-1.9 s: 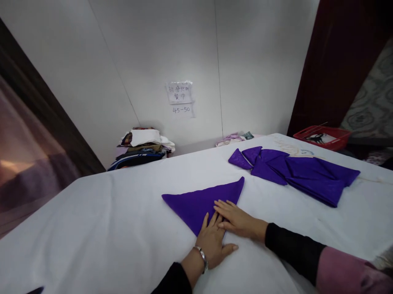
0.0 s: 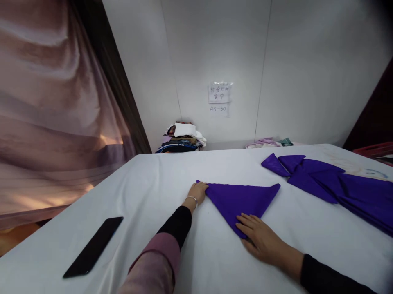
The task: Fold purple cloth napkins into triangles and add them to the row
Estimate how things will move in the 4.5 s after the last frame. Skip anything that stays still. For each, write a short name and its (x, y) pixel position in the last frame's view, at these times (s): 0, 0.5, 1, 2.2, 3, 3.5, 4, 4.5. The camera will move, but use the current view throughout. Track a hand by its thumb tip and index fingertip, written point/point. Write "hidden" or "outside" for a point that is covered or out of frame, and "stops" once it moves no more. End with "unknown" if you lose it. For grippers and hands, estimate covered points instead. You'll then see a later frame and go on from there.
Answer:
purple cloth napkin: (239, 203) (245, 211) (249, 217) (245, 201) stops
left hand: (204, 191)/(210, 187) (207, 240)/(215, 241) (219, 244)/(226, 249) (234, 174)/(232, 171) (243, 180)/(241, 176) (267, 208)/(260, 192) (269, 209)/(261, 193) (259, 196)/(249, 182)
right hand: (244, 241)/(234, 224) (287, 227)/(268, 217) (286, 248)/(269, 228) (284, 227)/(278, 219) (288, 227)/(278, 221) (287, 225)/(277, 220) (275, 241)/(268, 217) (275, 242)/(267, 220)

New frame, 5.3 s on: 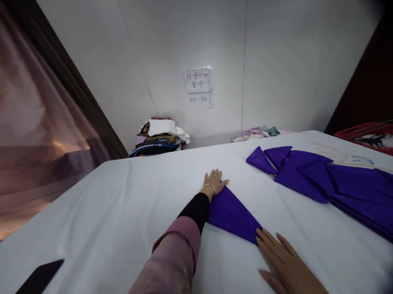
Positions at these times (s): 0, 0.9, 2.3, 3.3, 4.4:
purple cloth napkin: (229, 212) (229, 212) (206, 260) (206, 237) (208, 236)
left hand: (228, 180)/(222, 172) (257, 249)/(260, 225) (192, 208)/(193, 207) (195, 205)/(200, 204) (204, 204)/(204, 205)
right hand: (264, 271)/(254, 242) (266, 264)/(256, 236) (244, 268)/(237, 253) (242, 241)/(238, 236) (246, 239)/(243, 236)

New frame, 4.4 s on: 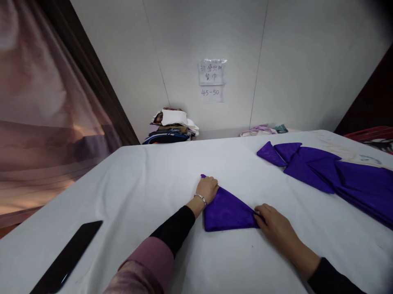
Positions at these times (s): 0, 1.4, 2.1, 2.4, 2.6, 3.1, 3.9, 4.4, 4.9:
purple cloth napkin: (223, 212) (226, 210) (244, 223) (248, 229) (251, 233) (254, 226) (254, 217) stops
left hand: (219, 186)/(219, 187) (270, 249)/(256, 218) (271, 270)/(275, 243) unknown
right hand: (257, 215)/(254, 214) (265, 231)/(258, 217) (278, 253)/(268, 234) (288, 245)/(273, 229) (281, 242)/(264, 222) (277, 251)/(260, 211) (267, 229)/(268, 201) (265, 197)/(269, 181) (265, 201)/(263, 182)

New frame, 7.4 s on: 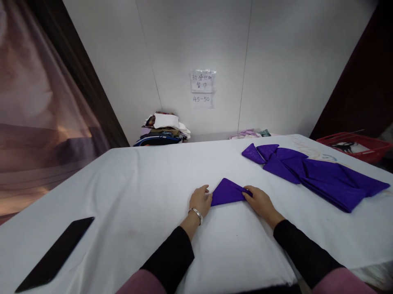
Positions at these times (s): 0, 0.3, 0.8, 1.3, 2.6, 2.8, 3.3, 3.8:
purple cloth napkin: (226, 194) (228, 193) (228, 193) (228, 193) (225, 182) (227, 179) (231, 174) (245, 193)
left hand: (211, 194)/(210, 186) (227, 207)/(226, 194) (228, 210)/(226, 195) (223, 203)/(217, 190) (222, 185)/(221, 184) (227, 184)/(226, 182) (229, 179)/(229, 178) (246, 202)/(244, 202)
right hand: (244, 193)/(242, 189) (245, 194)/(241, 187) (228, 204)/(225, 187) unknown

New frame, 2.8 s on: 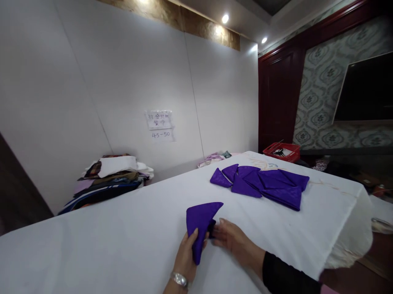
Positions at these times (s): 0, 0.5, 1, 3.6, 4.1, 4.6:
purple cloth napkin: (200, 223) (201, 216) (221, 232) (229, 203) (231, 206) (231, 207)
left hand: (200, 228)/(200, 226) (200, 223)/(201, 220) (224, 243)/(224, 243) unknown
right hand: (222, 220)/(215, 219) (222, 224)/(208, 237) (225, 219)/(222, 219) (225, 178)/(222, 174) (223, 178)/(226, 173) (226, 182)/(223, 176)

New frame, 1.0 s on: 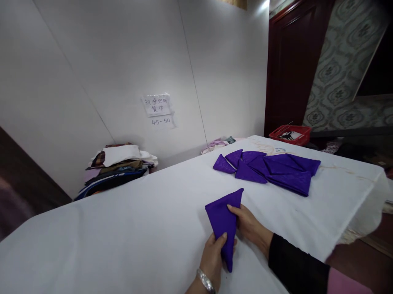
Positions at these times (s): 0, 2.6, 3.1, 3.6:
purple cloth napkin: (223, 219) (232, 189) (234, 192) (234, 193)
right hand: (228, 206)/(225, 206) (228, 164)/(225, 160) (226, 164)/(229, 159) (229, 168)/(226, 162)

